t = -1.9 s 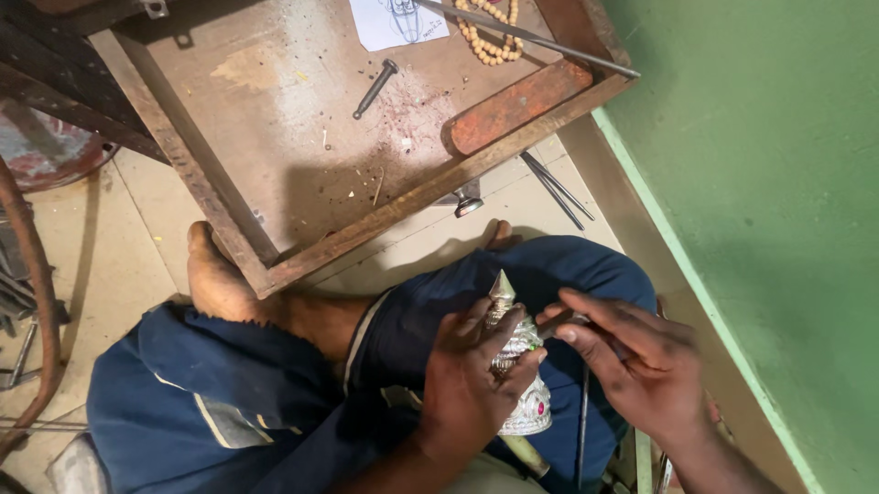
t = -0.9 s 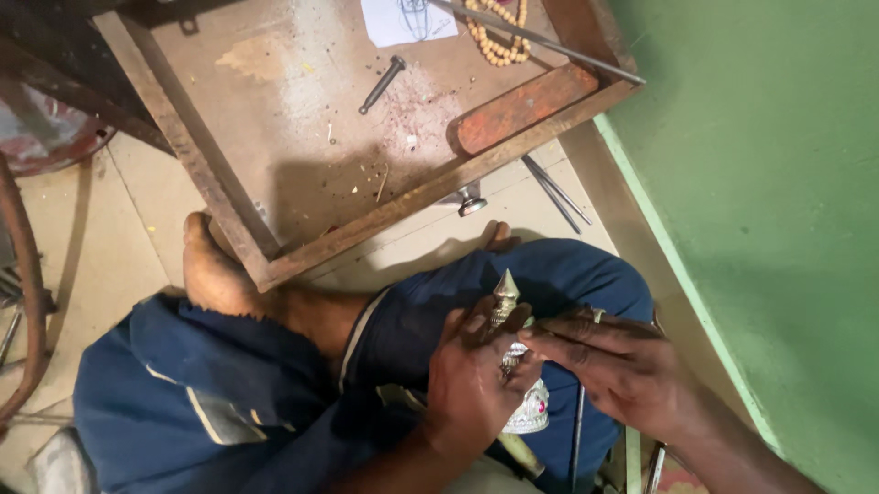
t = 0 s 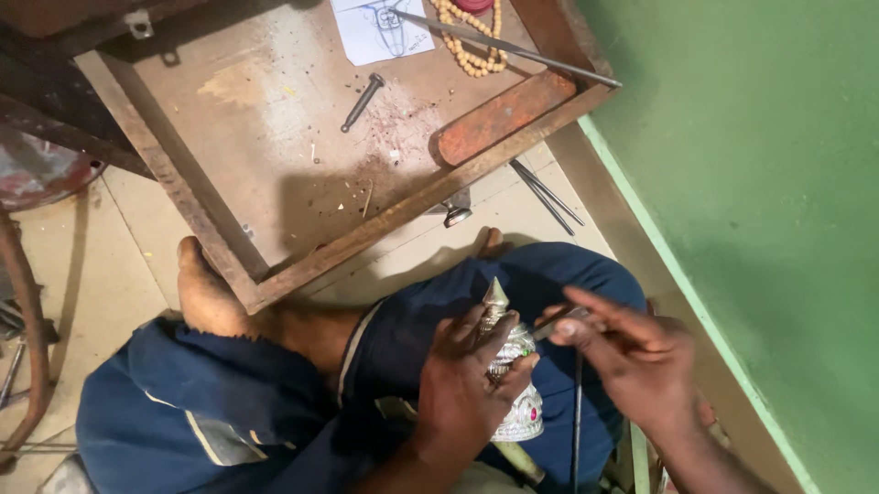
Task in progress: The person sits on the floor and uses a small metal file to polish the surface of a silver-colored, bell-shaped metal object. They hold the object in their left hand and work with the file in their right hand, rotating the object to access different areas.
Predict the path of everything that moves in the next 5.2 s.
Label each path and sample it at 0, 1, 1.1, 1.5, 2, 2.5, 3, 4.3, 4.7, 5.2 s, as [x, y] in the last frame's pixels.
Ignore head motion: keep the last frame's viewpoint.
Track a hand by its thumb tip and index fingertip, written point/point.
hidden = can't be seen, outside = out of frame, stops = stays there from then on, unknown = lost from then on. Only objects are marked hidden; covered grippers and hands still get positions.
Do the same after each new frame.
short flat metal file: [552, 327] [561, 328] [551, 332] [555, 334] [580, 322] [559, 361] [550, 360] [548, 353] [545, 344] [549, 345]
right hand: [567, 330]/[565, 296] [567, 341]/[566, 301] [562, 342]/[559, 302] [567, 344]/[567, 305] [597, 328]/[601, 291] [578, 373]/[594, 341] [571, 373]/[586, 342] [565, 362]/[573, 324] [558, 356]/[558, 317] [556, 353]/[557, 319]

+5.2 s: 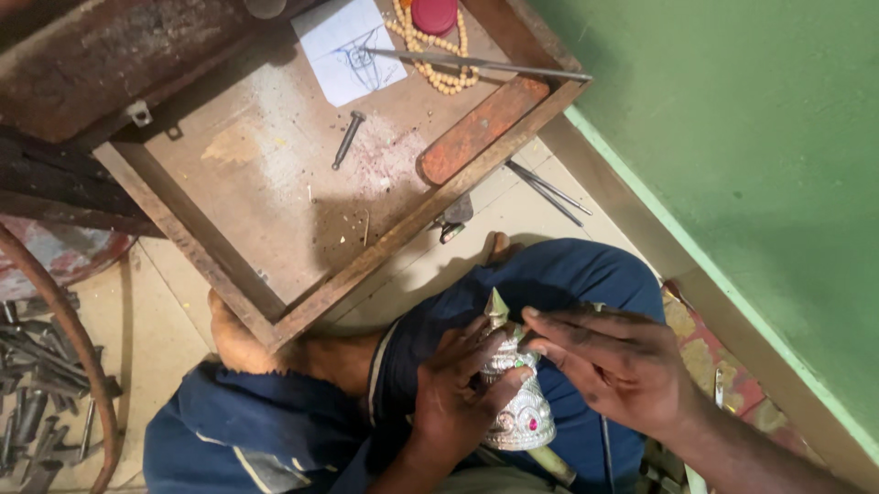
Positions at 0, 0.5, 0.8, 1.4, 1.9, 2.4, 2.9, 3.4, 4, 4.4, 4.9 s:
silver bell-shaped ornament: [512, 381] [512, 381] [514, 381] [508, 387] [524, 374] [526, 364] [524, 367] stops
short flat metal file: [538, 345] [543, 345] [542, 351] [606, 364] [584, 365] [555, 346] [544, 356] [549, 350] [549, 350] [556, 349] [552, 364]
left hand: [522, 375]/[508, 328] [524, 375]/[508, 329] [524, 374]/[509, 329] [528, 471]/[516, 353] [555, 443]/[527, 331] [567, 432]/[532, 323] [565, 427]/[533, 322] [567, 435]/[533, 325] [566, 435]/[530, 325] [558, 444]/[526, 332] [556, 446]/[528, 334]
right hand: [541, 352]/[534, 320] [560, 353]/[562, 316] [561, 355]/[564, 321] [622, 354]/[615, 326] [603, 372]/[620, 349] [569, 360]/[584, 344] [561, 371]/[574, 356] [558, 371]/[566, 354] [561, 371]/[570, 356] [560, 373]/[578, 356] [562, 373]/[582, 358]

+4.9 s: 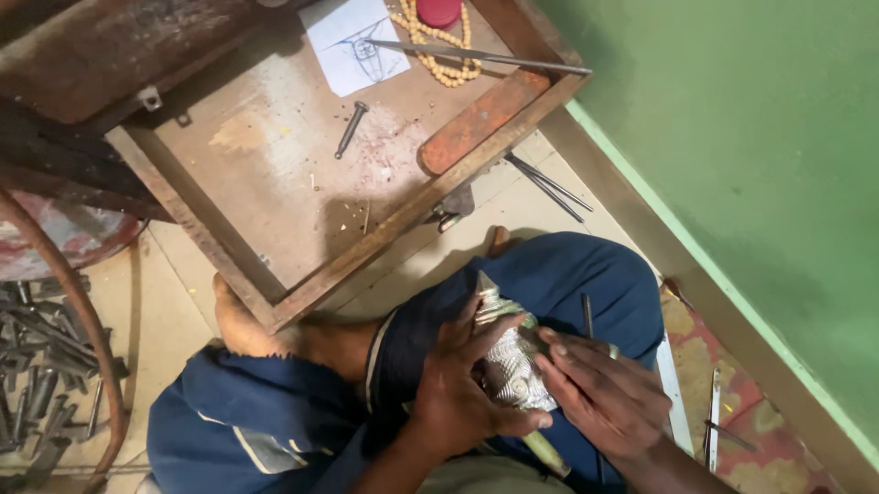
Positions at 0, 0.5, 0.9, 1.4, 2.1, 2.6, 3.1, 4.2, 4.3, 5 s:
silver bell-shaped ornament: [511, 354] [511, 357] [509, 358] [503, 357] [498, 356] [506, 355] [496, 358] [484, 340] [486, 319] [526, 309]
short flat metal file: [538, 343] [546, 337] [549, 327] [532, 344] [525, 351] [537, 352] [593, 330] [570, 290] [582, 302] [646, 353]
left hand: [542, 425]/[519, 317] [537, 433]/[511, 327] [522, 435]/[504, 331] [525, 434]/[507, 329] [535, 428]/[512, 323] [540, 428]/[520, 324] [497, 437]/[498, 290] [445, 371]/[412, 308] [429, 318]/[422, 288] [557, 346]/[503, 259]
right hand: [549, 353]/[567, 337] [552, 353]/[573, 336] [559, 345]/[574, 320] [540, 359]/[558, 345] [532, 378]/[538, 364] [542, 373]/[556, 360] [608, 338]/[629, 322] [589, 275]/[571, 258] [604, 290]/[586, 275] [672, 349]/[661, 322]

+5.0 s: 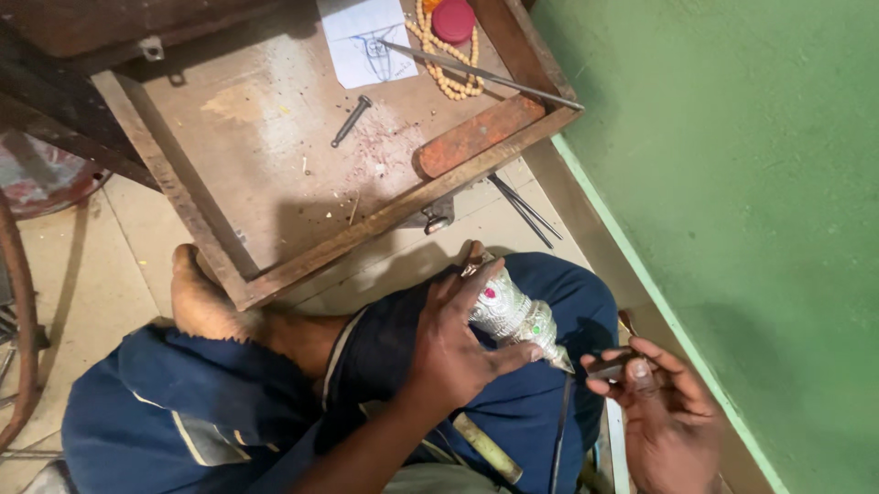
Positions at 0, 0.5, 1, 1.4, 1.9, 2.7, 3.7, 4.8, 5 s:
short flat metal file: [613, 368] [574, 323] [561, 321] [543, 322] [543, 318] [545, 311] [543, 325] [544, 309] [556, 310]
right hand: [636, 366]/[628, 340] [588, 332]/[594, 295] [576, 324]/[585, 292] [559, 326]/[563, 292] [563, 341]/[524, 309] [565, 316]/[557, 287] [573, 333]/[555, 303] [567, 326]/[548, 301] [570, 315]/[569, 282]

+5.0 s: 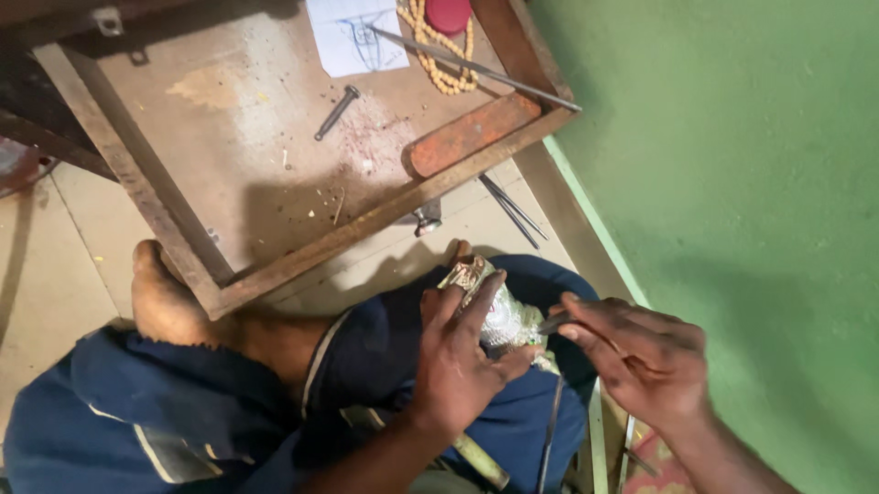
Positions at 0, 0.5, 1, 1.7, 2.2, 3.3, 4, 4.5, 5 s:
silver bell-shaped ornament: [500, 314] [508, 316] [507, 316] [507, 316] [514, 318] [491, 367] [489, 363] [494, 365] [503, 374]
short flat metal file: [555, 322] [563, 331] [548, 336] [557, 319] [621, 375] hidden hidden hidden hidden
long thin metal file: [551, 425] [551, 425] [551, 425] [551, 425] [551, 425] [604, 427] [549, 421] [541, 404] [539, 387]
left hand: [531, 349]/[498, 271] [535, 351]/[503, 275] [535, 351]/[503, 276] [532, 350]/[503, 272] [538, 358]/[501, 263] [503, 376]/[488, 352] [507, 369]/[503, 357] [510, 371]/[510, 361] [513, 375]/[515, 367]
right hand: [568, 327]/[569, 294] [577, 338]/[589, 306] [570, 341]/[568, 312] [584, 345]/[568, 310] [626, 384]/[627, 356] [591, 481]/[595, 449] [548, 467]/[551, 429] [542, 477]/[541, 427] [535, 470]/[538, 418]

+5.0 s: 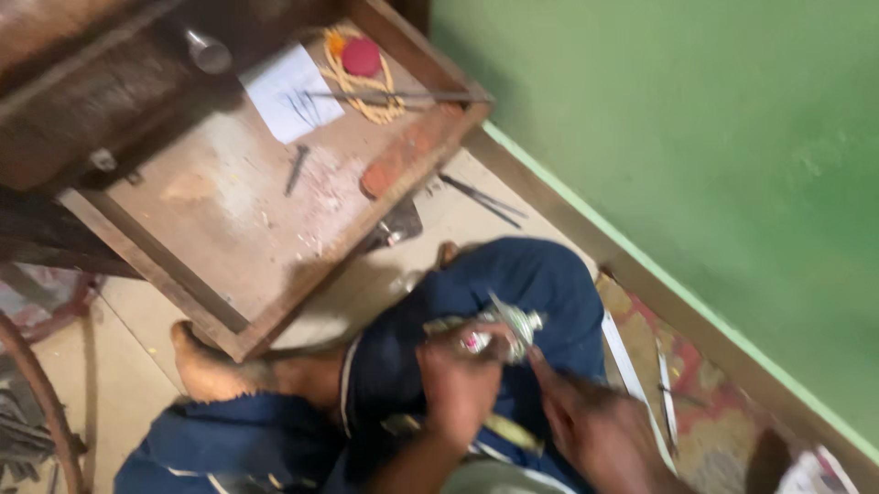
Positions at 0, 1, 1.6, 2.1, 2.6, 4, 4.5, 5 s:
long thin metal file: [518, 333] [526, 339] [526, 321] [516, 318] [500, 303] [522, 304] stops
left hand: [503, 334]/[504, 328] [506, 338]/[506, 332] [500, 320]/[492, 315] [504, 325]/[494, 319] [504, 325]/[498, 323] [503, 330]/[482, 315] stops
right hand: [555, 415]/[541, 367] [561, 406]/[543, 358] [567, 379]/[562, 362] [567, 384]/[538, 338] [563, 373]/[540, 335] [567, 350]/[541, 325] [565, 348]/[537, 320] [579, 352]/[557, 322]

